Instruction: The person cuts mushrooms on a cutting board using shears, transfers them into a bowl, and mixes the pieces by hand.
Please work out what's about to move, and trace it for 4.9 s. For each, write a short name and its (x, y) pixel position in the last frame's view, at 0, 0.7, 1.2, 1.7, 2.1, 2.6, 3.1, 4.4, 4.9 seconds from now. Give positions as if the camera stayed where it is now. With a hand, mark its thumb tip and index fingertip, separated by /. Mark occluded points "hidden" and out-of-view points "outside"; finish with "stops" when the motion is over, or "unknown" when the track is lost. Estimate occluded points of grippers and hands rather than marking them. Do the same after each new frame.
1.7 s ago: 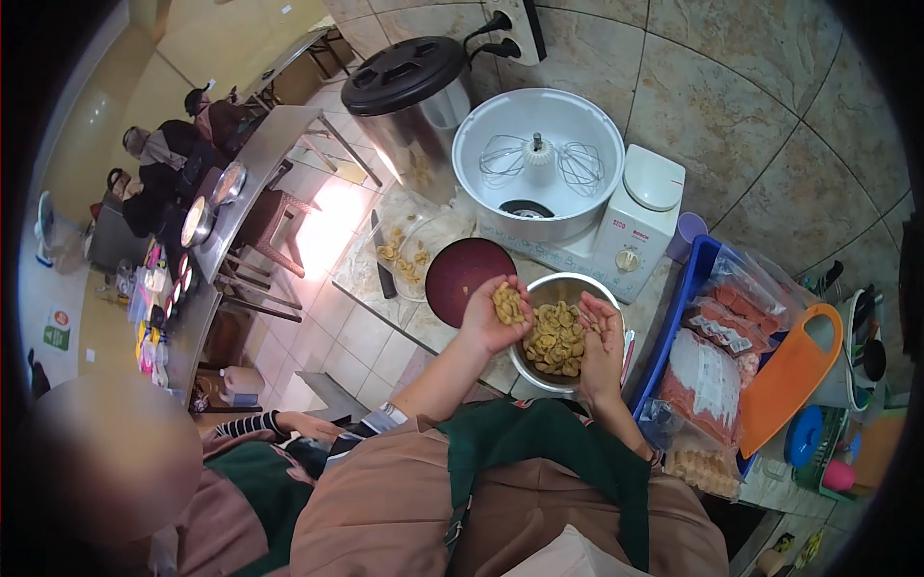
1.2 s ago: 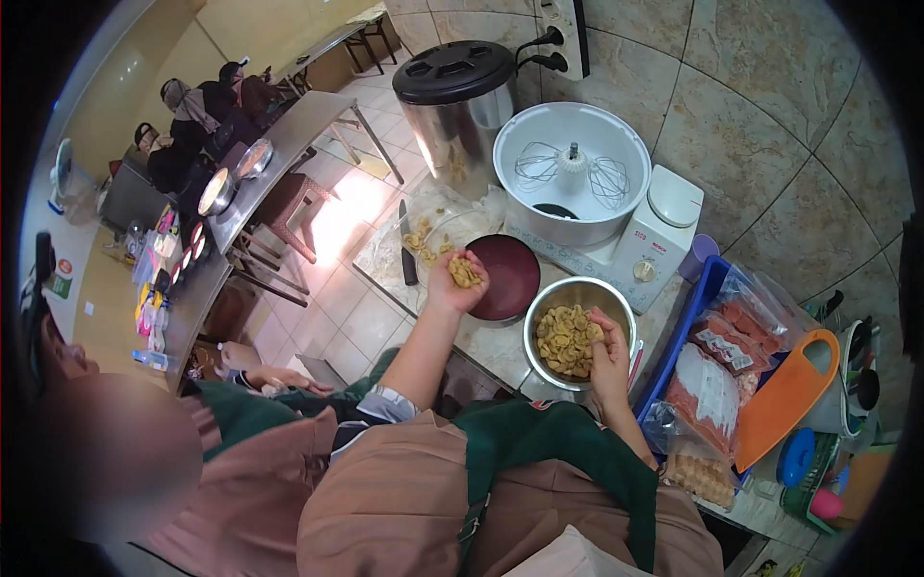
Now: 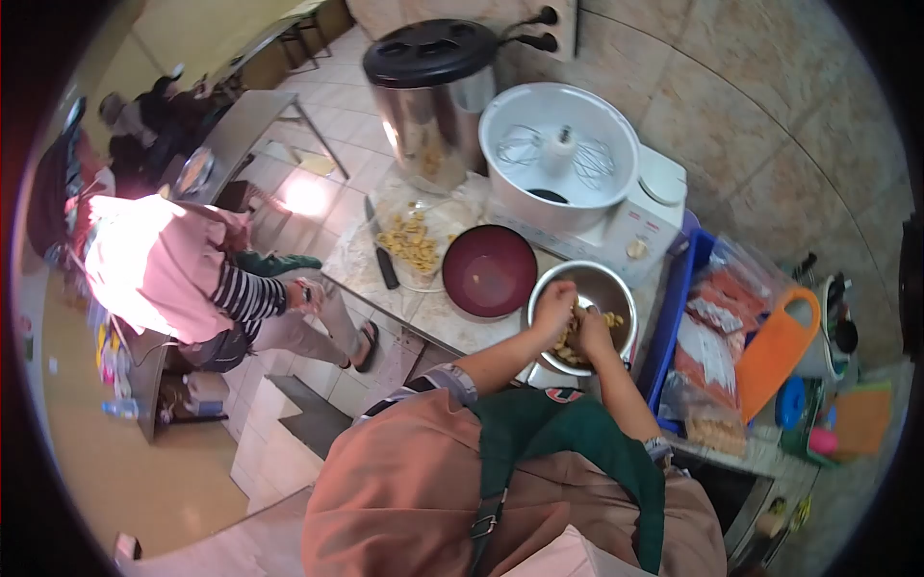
handful of sliced mushrooms: (573, 323) (583, 312) (578, 314) (583, 308) (578, 308) (591, 296) (588, 303) (575, 314) (575, 310)
left hand: (574, 293)/(575, 286) (576, 283)/(592, 290) (578, 288)/(594, 305) (579, 311)/(592, 308) (575, 335)/(581, 317) (587, 284)/(599, 287) (587, 275)/(604, 283) (575, 300)/(591, 311) (571, 298)/(584, 310)
right hand: (570, 337)/(574, 313) (578, 298)/(581, 296) (576, 303)/(576, 299) (576, 292)/(570, 303) (582, 289)/(573, 302) (588, 282)/(588, 284) (602, 294)/(601, 286) (582, 285)/(572, 294) (589, 286)/(574, 295)

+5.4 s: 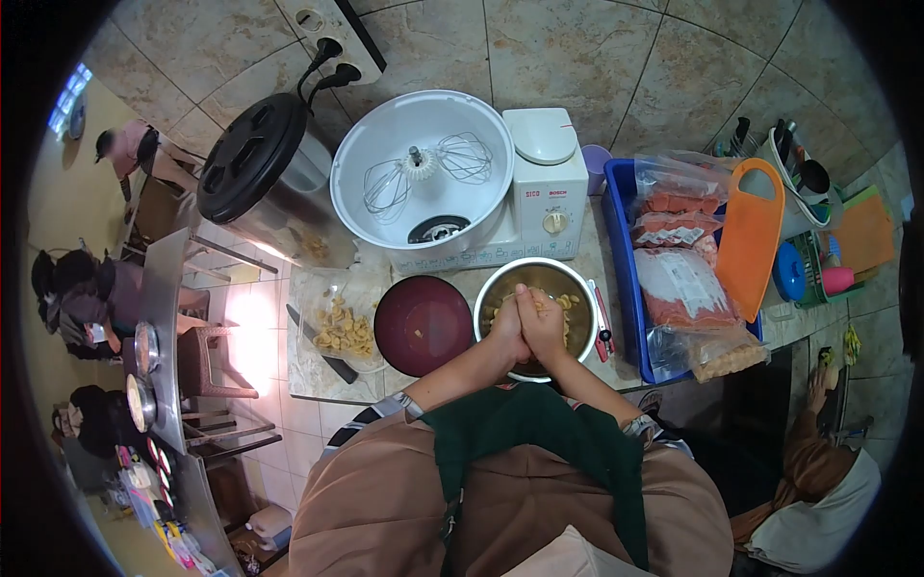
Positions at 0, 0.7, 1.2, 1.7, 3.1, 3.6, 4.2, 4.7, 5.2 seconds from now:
handful of sliced mushrooms: (525, 317) (527, 322) (525, 323) (524, 323) (523, 325) (516, 320) (341, 308) (347, 321) hidden
left hand: (530, 294)/(539, 302) (502, 274)/(545, 287) (523, 289)/(542, 300) (514, 299)/(526, 311) (521, 295)/(536, 296) (505, 296)/(515, 297) (325, 291)/(332, 290) (311, 292)/(310, 287) (323, 294)/(317, 284)
right hand: (521, 290)/(516, 306) (516, 312)/(518, 311) (512, 309)/(510, 310) (516, 309)/(512, 312) (530, 336)/(517, 330) (562, 329)/(545, 323) (535, 340)/(522, 334) (539, 332)/(528, 322) (522, 328)/(518, 301)

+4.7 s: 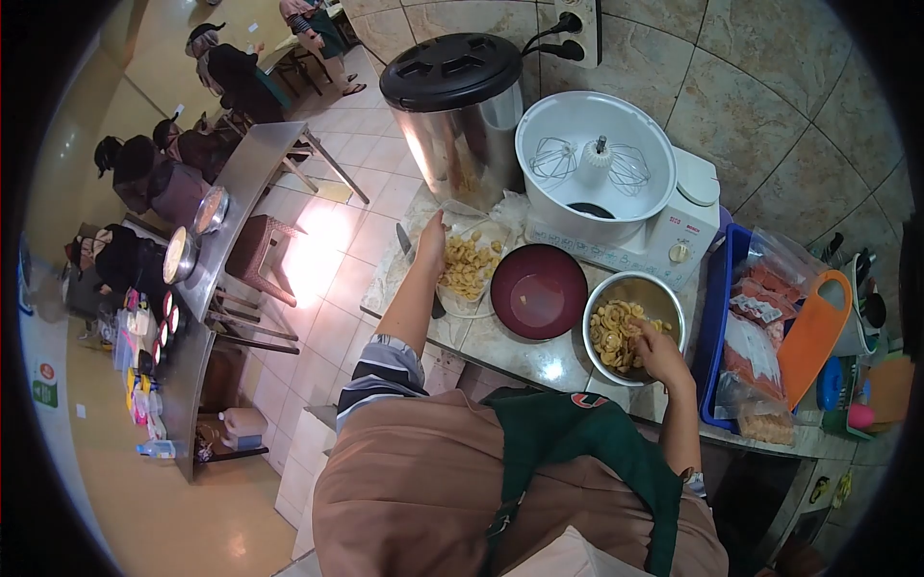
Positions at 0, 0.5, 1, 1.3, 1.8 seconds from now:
left hand: (444, 217)/(438, 215) (454, 224)/(449, 214) (529, 227)/(531, 220) (635, 314)/(641, 305) (630, 309)/(631, 300)
right hand: (639, 337)/(631, 326) (623, 330)/(626, 307) (602, 348)/(608, 321) (615, 335)/(620, 315) (604, 342)/(607, 323)

